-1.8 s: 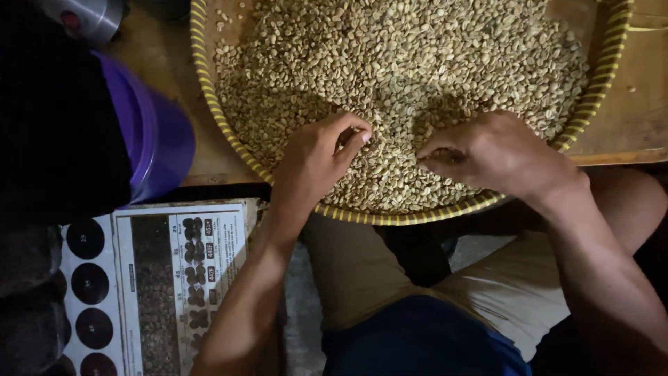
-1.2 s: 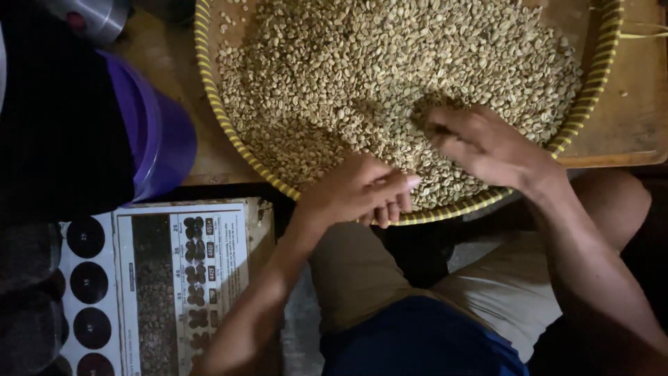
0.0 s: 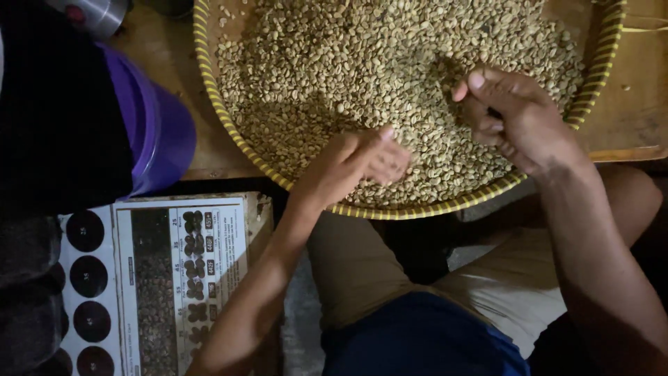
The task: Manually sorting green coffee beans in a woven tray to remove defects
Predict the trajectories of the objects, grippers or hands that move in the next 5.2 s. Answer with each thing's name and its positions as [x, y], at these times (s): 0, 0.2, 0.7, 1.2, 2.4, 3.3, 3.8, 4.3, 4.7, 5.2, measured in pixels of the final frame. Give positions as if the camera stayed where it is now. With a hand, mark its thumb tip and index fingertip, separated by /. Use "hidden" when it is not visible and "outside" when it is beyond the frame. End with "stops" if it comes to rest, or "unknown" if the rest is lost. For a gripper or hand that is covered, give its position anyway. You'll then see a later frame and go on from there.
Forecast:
pile of green coffee beans: [397, 81] [398, 82] [395, 80] [384, 81] [393, 77] [389, 73] [380, 75] [385, 79] [390, 79] [397, 81]
left hand: [386, 132]/[410, 161] [348, 105]/[384, 105] [314, 88]/[354, 109] [338, 104]/[364, 144] [387, 135]/[379, 127] [308, 83]/[341, 119] [298, 84]/[322, 119] [347, 112]/[343, 173] [322, 94]/[362, 120] [375, 128]/[387, 167]
right hand: [472, 79]/[459, 100] [478, 92]/[454, 91] [415, 131]/[392, 129] [434, 103]/[415, 88] [396, 137]/[399, 141] [396, 126]/[386, 131] [364, 163]/[332, 144] [417, 103]/[411, 75] [427, 99]/[416, 79] [432, 101]/[420, 83]

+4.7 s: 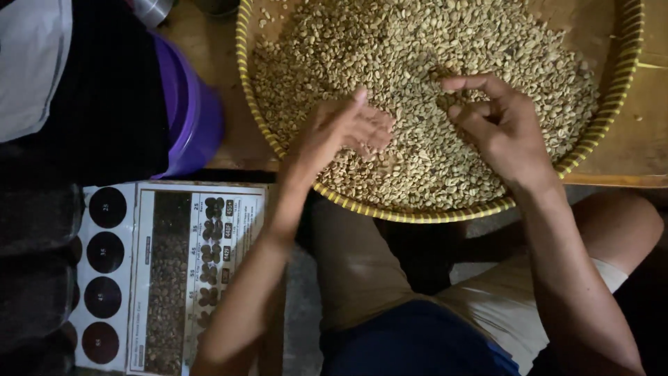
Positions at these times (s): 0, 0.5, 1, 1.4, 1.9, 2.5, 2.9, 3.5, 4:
left hand: [359, 96]/[389, 125] [403, 133]/[408, 172] [315, 79]/[357, 95] [390, 150]/[393, 141] [399, 149]/[398, 146] [402, 128]/[403, 140] [353, 89]/[373, 104] [375, 119]/[374, 116] [335, 88]/[364, 120]
right hand: [453, 110]/[444, 91] [457, 113]/[447, 95] [429, 147]/[429, 130] [452, 127]/[444, 122] [449, 135]/[442, 128] [474, 114]/[471, 127] [470, 110]/[481, 133] [431, 121]/[438, 131] [415, 209]/[430, 196]

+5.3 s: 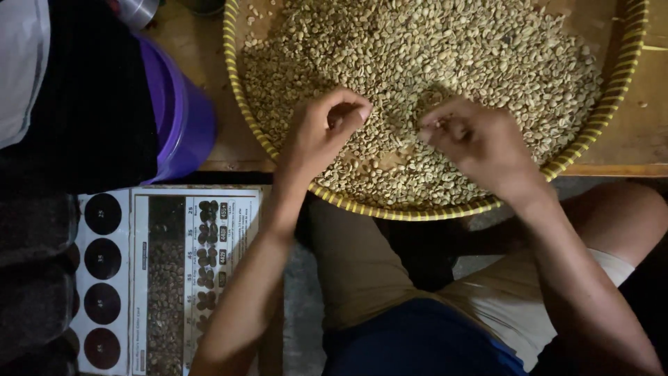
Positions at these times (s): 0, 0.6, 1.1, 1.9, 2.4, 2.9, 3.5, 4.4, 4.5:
single coffee bean: hidden hidden hidden hidden [405, 122] [391, 108] [407, 145] hidden hidden
left hand: [366, 114]/[368, 110] [360, 116]/[367, 106] [367, 128]/[367, 124] [398, 143]/[399, 129] [399, 124]/[392, 114] [383, 110]/[388, 105] [407, 148]/[400, 149] [188, 66]/[194, 60] [179, 67]/[187, 63]
right hand: [427, 136]/[421, 128] [428, 106]/[406, 94] [436, 104]/[422, 91] [439, 106]/[430, 97] [419, 127]/[412, 115] [435, 129]/[430, 123] [418, 150]/[415, 142] [417, 141]/[412, 126] [422, 138]/[413, 125]

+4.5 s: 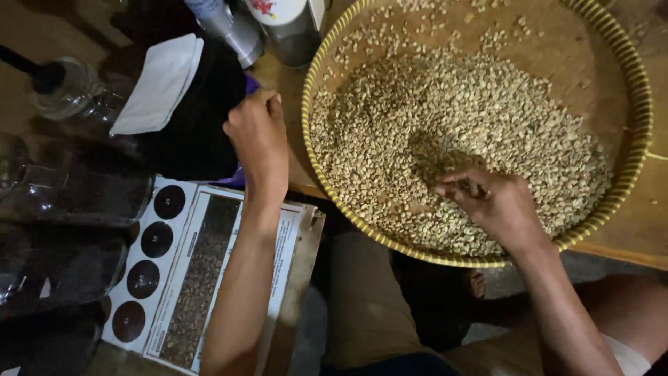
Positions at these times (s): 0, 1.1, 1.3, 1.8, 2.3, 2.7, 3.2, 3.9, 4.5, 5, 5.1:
left hand: [274, 100]/[279, 98] [418, 182]/[418, 192] [404, 167]/[403, 190] [443, 191]/[445, 212] [400, 149]/[408, 153] [398, 150]/[403, 143] [409, 165]/[411, 155] [407, 168]/[412, 161] [398, 159]/[405, 150] [414, 171]/[419, 157] [406, 159]/[414, 153]
right hand: [452, 189]/[446, 177] [450, 195]/[446, 180] [451, 189]/[448, 177] [459, 180]/[456, 169] [438, 194]/[443, 177] [444, 191]/[424, 178] [476, 168]/[458, 162] [484, 170]/[462, 161] [489, 167]/[470, 155] stops

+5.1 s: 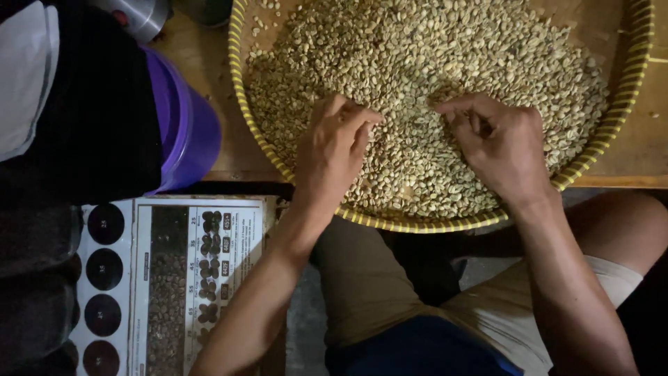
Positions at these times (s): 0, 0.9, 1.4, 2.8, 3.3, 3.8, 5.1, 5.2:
pile of green coffee beans: [420, 96] [419, 100] [416, 96] [449, 98] [435, 100] [431, 103] stops
left hand: [367, 122]/[374, 115] [381, 156]/[384, 151] [422, 179]/[414, 194] [424, 103]/[433, 105] [405, 107]/[412, 93] [395, 112]/[412, 99] [378, 112]/[400, 96] [378, 110]/[401, 96]
right hand: [466, 116]/[444, 105] [462, 120]/[439, 111] [512, 68]/[505, 70] [540, 77]/[536, 73] [510, 96]/[515, 85] [476, 125]/[465, 115] [479, 131]/[468, 107] [477, 143]/[444, 136]

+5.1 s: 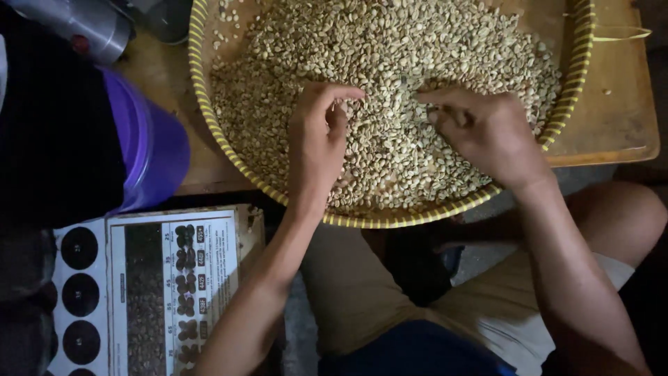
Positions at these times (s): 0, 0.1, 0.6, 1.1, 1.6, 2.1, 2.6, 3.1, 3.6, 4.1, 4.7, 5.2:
left hand: [336, 112]/[354, 94] [336, 109]/[354, 94] [340, 112]/[356, 96] [371, 119]/[381, 104] [380, 117]/[393, 115] [377, 89]/[388, 71] [370, 90]/[396, 99] [376, 98]/[389, 97] [384, 143]/[390, 131] [388, 148]/[389, 137] [383, 135]/[387, 122] [387, 125]/[379, 106]
right hand: [433, 121]/[419, 99] [433, 133]/[399, 129] [450, 109]/[430, 89] [454, 109]/[430, 108] [509, 79]/[493, 69] [526, 67]/[529, 58] [523, 71]/[522, 62] [500, 76]/[495, 72] [443, 108]/[439, 102] [443, 108]/[441, 101] [440, 107]/[440, 99] [400, 133]/[390, 111]

